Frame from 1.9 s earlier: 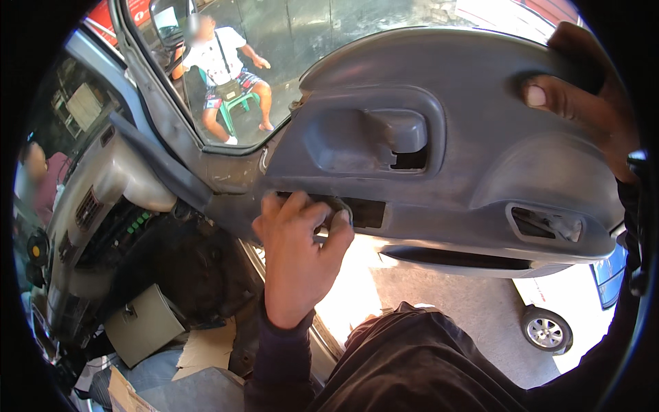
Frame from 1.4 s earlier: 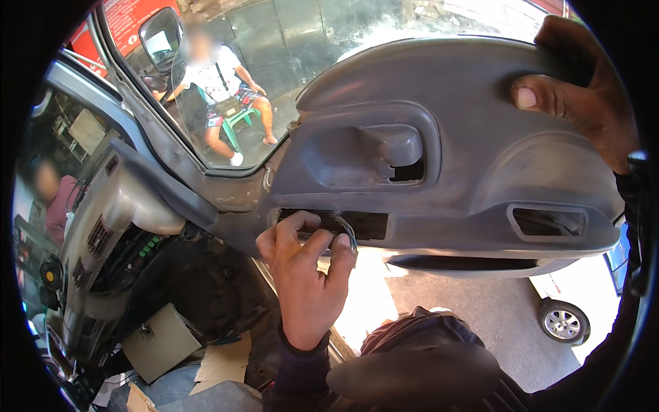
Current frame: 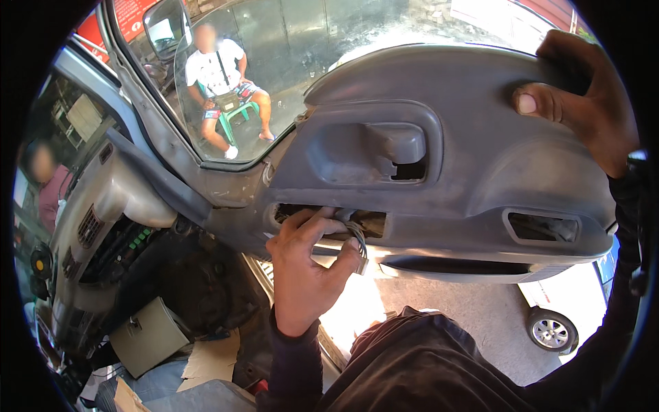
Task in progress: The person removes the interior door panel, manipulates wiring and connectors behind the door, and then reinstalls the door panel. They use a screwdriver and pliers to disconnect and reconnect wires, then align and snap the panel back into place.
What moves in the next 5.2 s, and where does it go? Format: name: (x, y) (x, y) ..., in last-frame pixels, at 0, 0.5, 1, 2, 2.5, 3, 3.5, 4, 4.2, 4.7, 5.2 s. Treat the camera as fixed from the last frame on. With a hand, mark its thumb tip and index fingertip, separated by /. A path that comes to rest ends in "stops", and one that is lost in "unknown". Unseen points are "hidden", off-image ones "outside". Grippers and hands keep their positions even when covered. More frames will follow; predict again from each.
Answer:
grey interior door panel: (451, 167) (454, 166) (458, 172) (490, 171) (516, 183) (508, 197) (489, 189) (495, 178) (506, 175) (479, 186) (452, 181)
wire harness with connector: (361, 262) (372, 263) (377, 263) (323, 268) stops
left hand: (354, 248)/(341, 231) (349, 224)/(336, 219) (342, 237)/(342, 224) outside/(392, 78) (510, 159)/(423, 118) (377, 62)/(400, 96) (419, 100)/(432, 115) (419, 122)/(411, 129) (436, 158)/(438, 148) (417, 176)/(400, 128) (418, 177)/(416, 142)
right hand: (511, 115)/(532, 61) (514, 117)/(543, 84) (509, 112)/(543, 82) (585, 180)/(603, 102) (584, 183)/(603, 111) (543, 174)/(579, 133) (524, 166)/(560, 120) (522, 141)/(555, 102) (523, 143)/(555, 101) (525, 107)/(508, 59) (508, 56)/(445, 78)

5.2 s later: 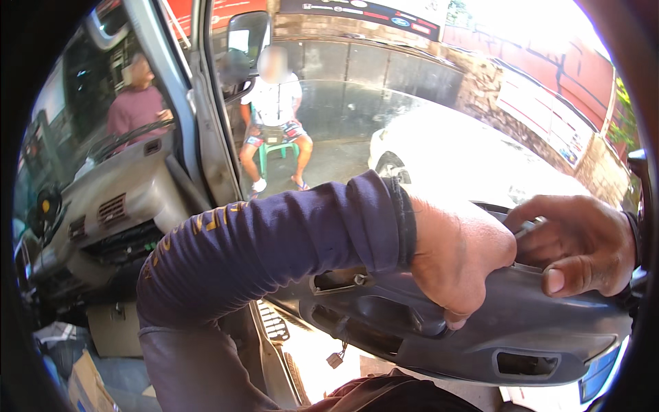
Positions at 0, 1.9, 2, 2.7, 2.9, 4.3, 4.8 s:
grey interior door panel: (479, 328) (479, 341) (479, 339) (503, 343) (472, 298) (479, 296) (476, 302)
left hand: (455, 315)/(459, 279) (578, 209)/(540, 249) (577, 210)/(540, 251) (542, 229)/(515, 184) (390, 303)/(336, 224) (415, 280)/(378, 268) (420, 269)/(384, 257)
right hand: (550, 289)/(501, 242) (540, 301)/(500, 286) (543, 300)/(503, 285) (561, 303)/(529, 293) (563, 303)/(536, 291) (557, 246)/(517, 242) (513, 286)/(498, 226)

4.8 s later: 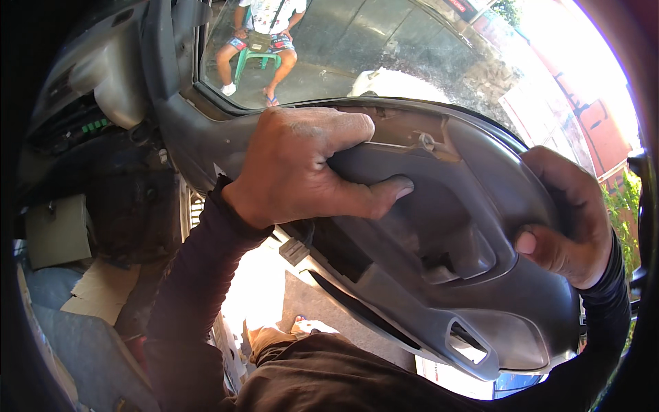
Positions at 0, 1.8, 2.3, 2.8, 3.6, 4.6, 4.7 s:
grey interior door panel: (458, 257) (461, 261) (479, 269) (486, 289) (513, 287) (501, 284) (498, 279)
left hand: (388, 189)/(344, 155) (354, 114)/(326, 88) (378, 112)/(350, 99) (370, 120)/(337, 112) (542, 229)/(566, 201) (558, 343)/(580, 322) (554, 342)/(580, 323)
right hand: (520, 251)/(503, 174) (417, 347)/(446, 333) (454, 352)/(472, 344) (468, 377)/(476, 356) (459, 364)/(474, 348) (444, 357)/(462, 353) (442, 355)/(460, 353)

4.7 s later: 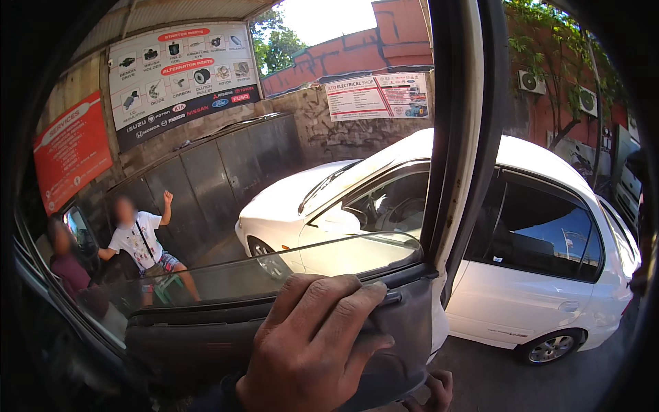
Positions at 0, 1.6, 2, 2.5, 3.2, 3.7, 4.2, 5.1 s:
grey interior door panel: (257, 352) hidden (155, 366) (155, 366) (155, 366) (155, 366) (155, 366) (164, 359)
long grey door frame trim: hidden (104, 356) (91, 332) (97, 342) (95, 346) (107, 354) stops
left hand: (388, 345)/(387, 286) (83, 346)/(77, 345) (71, 300)/(60, 299) (77, 305)/(61, 305) (53, 292)/(45, 281) (112, 395)/(109, 386) (163, 397)/(159, 389) (229, 389)/(231, 388)

